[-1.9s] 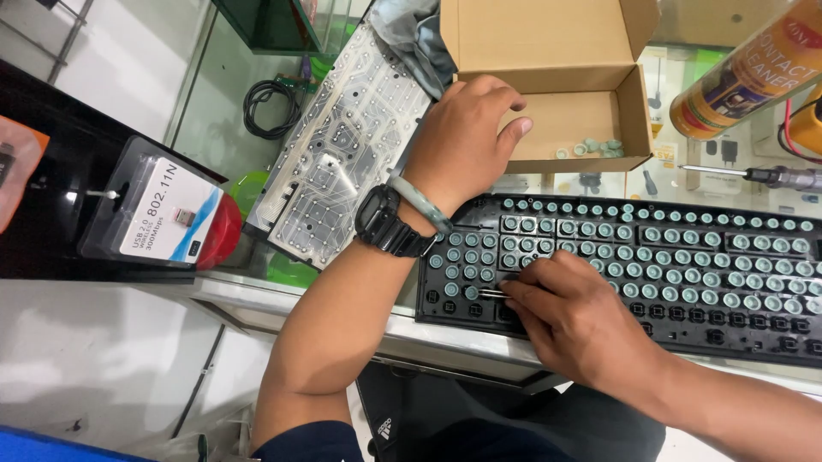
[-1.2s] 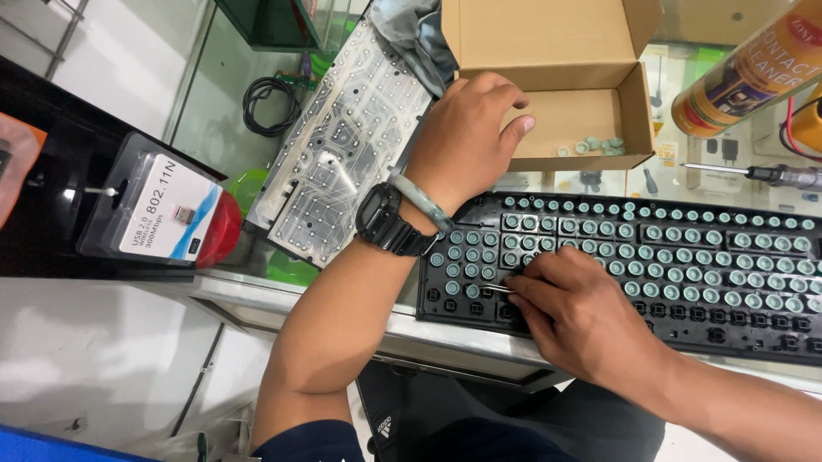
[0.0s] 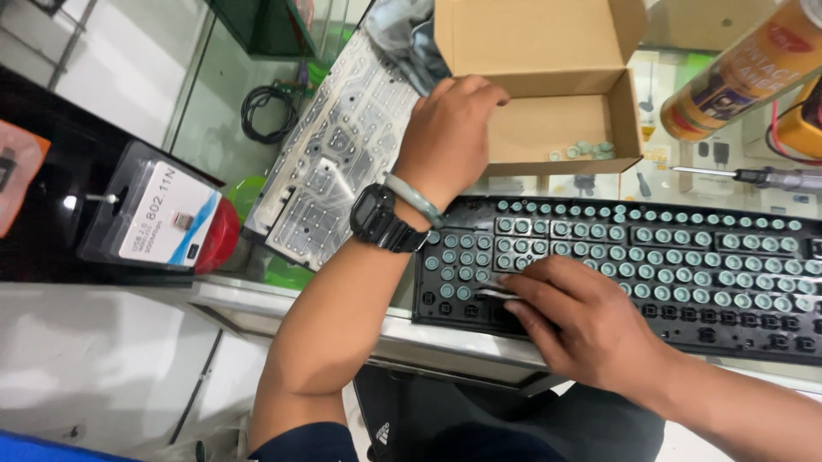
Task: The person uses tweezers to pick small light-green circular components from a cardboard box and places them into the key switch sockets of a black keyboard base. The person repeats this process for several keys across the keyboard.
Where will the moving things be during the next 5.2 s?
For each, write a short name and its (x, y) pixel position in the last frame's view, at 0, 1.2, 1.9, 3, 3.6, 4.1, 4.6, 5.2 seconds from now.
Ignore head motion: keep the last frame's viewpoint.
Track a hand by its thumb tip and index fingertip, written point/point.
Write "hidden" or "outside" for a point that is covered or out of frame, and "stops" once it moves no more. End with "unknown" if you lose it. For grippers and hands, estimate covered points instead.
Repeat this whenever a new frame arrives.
curved metal tweezers: (497, 293) (665, 192) (657, 198) (668, 198) (654, 206) (661, 203) (635, 231) (670, 177)
small light-green rubber dome: hidden hidden hidden (623, 200) (620, 205) (617, 210) (603, 210) hidden
left hand: (467, 118)/(504, 101) (572, 181)/(548, 181) (584, 203)/(535, 180) (620, 214)/(627, 211) (614, 227)/(610, 171) (612, 208)/(605, 149) (597, 207)/(603, 179) (520, 125)/(529, 61)
right hand: (513, 306)/(501, 284) (679, 204)/(666, 187) (668, 208)/(649, 190) (626, 206)/(630, 197) (605, 225)/(612, 226) (627, 206)/(625, 218) (607, 226)/(611, 228) (643, 189)/(634, 194)

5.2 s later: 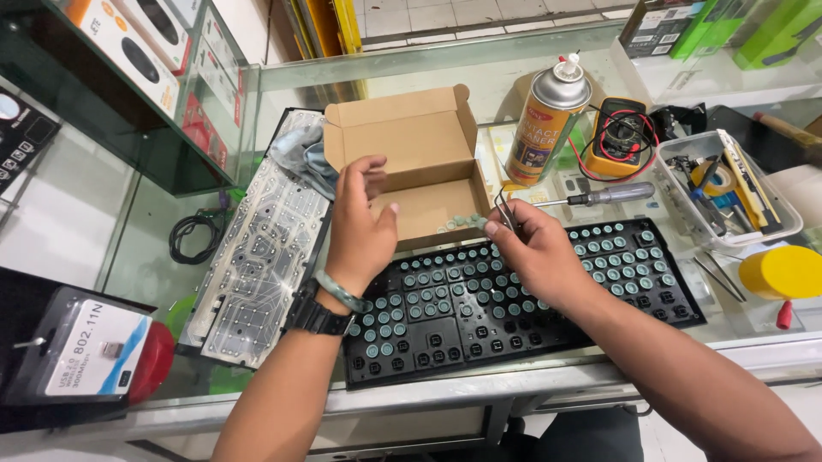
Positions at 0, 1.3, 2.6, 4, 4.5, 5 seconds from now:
curved metal tweezers: (507, 217) (496, 245) (501, 249) (489, 235) stops
small light-green rubber dome: hidden (473, 247) (480, 252) (454, 217) (458, 223) (459, 225)
left hand: (393, 205)/(382, 161) (467, 243)/(468, 249) (474, 253)/(479, 241) (451, 220)/(457, 208) (457, 224)/(462, 213) (457, 228)/(463, 216)
right hand: (493, 230)/(489, 235) (482, 247)/(479, 254) (483, 250)/(483, 249) (484, 242)/(480, 227) stops

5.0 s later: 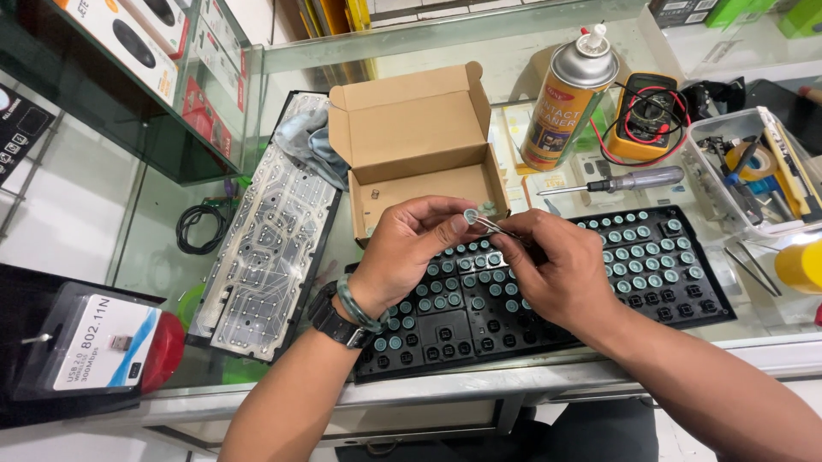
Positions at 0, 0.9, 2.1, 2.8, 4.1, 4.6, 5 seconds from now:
curved metal tweezers: (500, 230) (496, 230) (452, 341) (424, 345) (405, 362) stops
small light-green rubber dome: (470, 216) (470, 218) hidden hidden hidden hidden (404, 340)
left hand: (468, 219)/(474, 206) (458, 223)/(461, 187) (385, 201)/(402, 194) (401, 208)/(409, 201) (409, 209)/(409, 204) stops
right hand: (497, 232)/(496, 224) (499, 235)/(499, 230) (464, 329)/(445, 322) (422, 322)/(417, 317) (405, 336)/(403, 336) (402, 341)/(404, 338) (402, 342)/(397, 335)

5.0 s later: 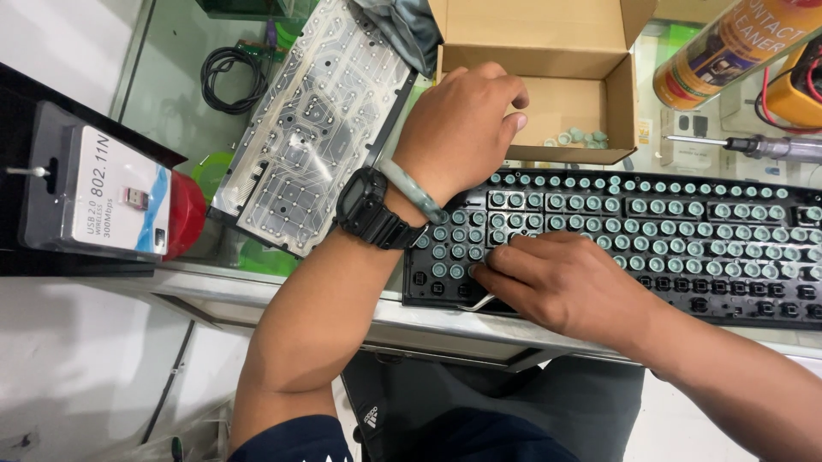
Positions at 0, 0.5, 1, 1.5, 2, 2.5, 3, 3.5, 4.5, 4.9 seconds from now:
curved metal tweezers: (485, 302) (492, 303) (638, 199) (726, 157) (658, 180) (653, 184) (647, 185) (643, 187) (663, 166) (650, 167)
small light-green rubber dome: hidden hidden hidden hidden hidden hidden hidden (543, 126) (622, 171) (617, 171)
left hand: (519, 116)/(520, 109) (518, 116)/(519, 107) (586, 126)/(596, 101) (584, 130)/(592, 113) (603, 149)/(574, 124) (595, 150)/(551, 137) (574, 160)/(554, 143) (569, 133)/(553, 120) (627, 175)/(622, 157) (622, 177)/(618, 164)
right hand: (485, 276)/(482, 267) (490, 282)/(483, 271) (633, 192)/(628, 165) (700, 148)/(705, 121) (645, 179)/(637, 155) (643, 181)/(635, 163) (636, 183)/(632, 165) (634, 186)/(627, 168) (633, 168)/(635, 167) (621, 176)/(624, 172)

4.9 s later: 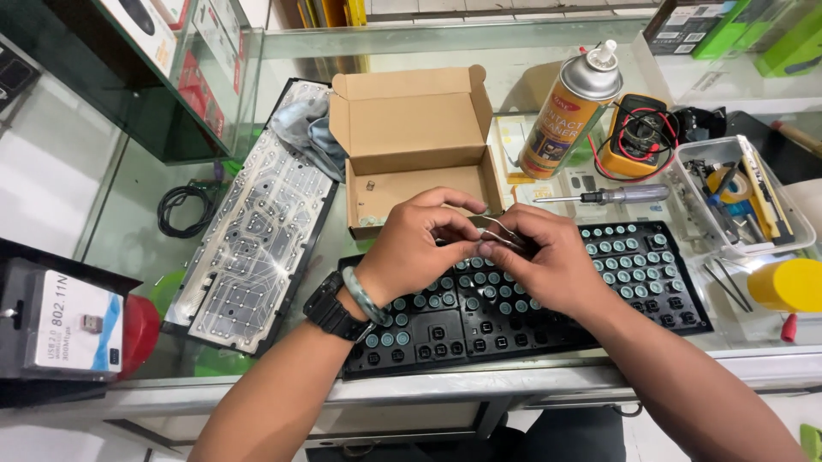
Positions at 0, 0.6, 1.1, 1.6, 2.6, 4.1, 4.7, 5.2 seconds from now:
curved metal tweezers: (503, 234) (509, 252) (511, 240) (504, 251) (527, 244) (521, 229) (505, 245) (511, 244)
small light-green rubber dome: (480, 240) (485, 248) (488, 254) (490, 256) (495, 259) (488, 234) (480, 248) hidden
left hand: (483, 245)/(478, 235) (486, 245)/(486, 248) (484, 249)/(485, 247) (481, 242)/(477, 259) (489, 257)/(483, 251) (482, 230)/(472, 220) (481, 230)/(478, 244) (491, 240)/(483, 254)
right hand: (486, 243)/(487, 240) (479, 260)/(493, 254) (489, 253)/(495, 265) (475, 262)/(490, 261) (496, 262)/(501, 255) (494, 238)/(497, 240) (485, 253)/(486, 256) (485, 257)/(488, 262)

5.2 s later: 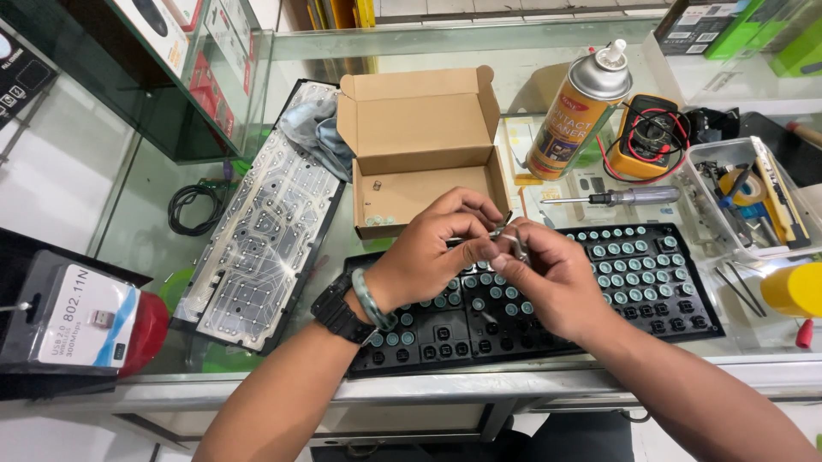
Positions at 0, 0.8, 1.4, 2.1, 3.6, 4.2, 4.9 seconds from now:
curved metal tweezers: (518, 245) (515, 238) (530, 230) (525, 228) (525, 224) (508, 227) (508, 227)
small light-green rubber dome: hidden hidden (492, 234) hidden (494, 231) (486, 210) (487, 213)
left hand: (498, 240)/(489, 254) (499, 265)/(495, 261) (486, 232)/(488, 234) (461, 198)/(455, 222) (486, 232)/(497, 231) (475, 214)/(481, 209) (475, 215)/(481, 211)
right hand: (492, 258)/(495, 263) (498, 252)/(500, 267) (506, 235)/(499, 232) (502, 238)/(506, 241) (501, 240)/(496, 232) (509, 233)/(499, 226) (508, 232)/(498, 228)

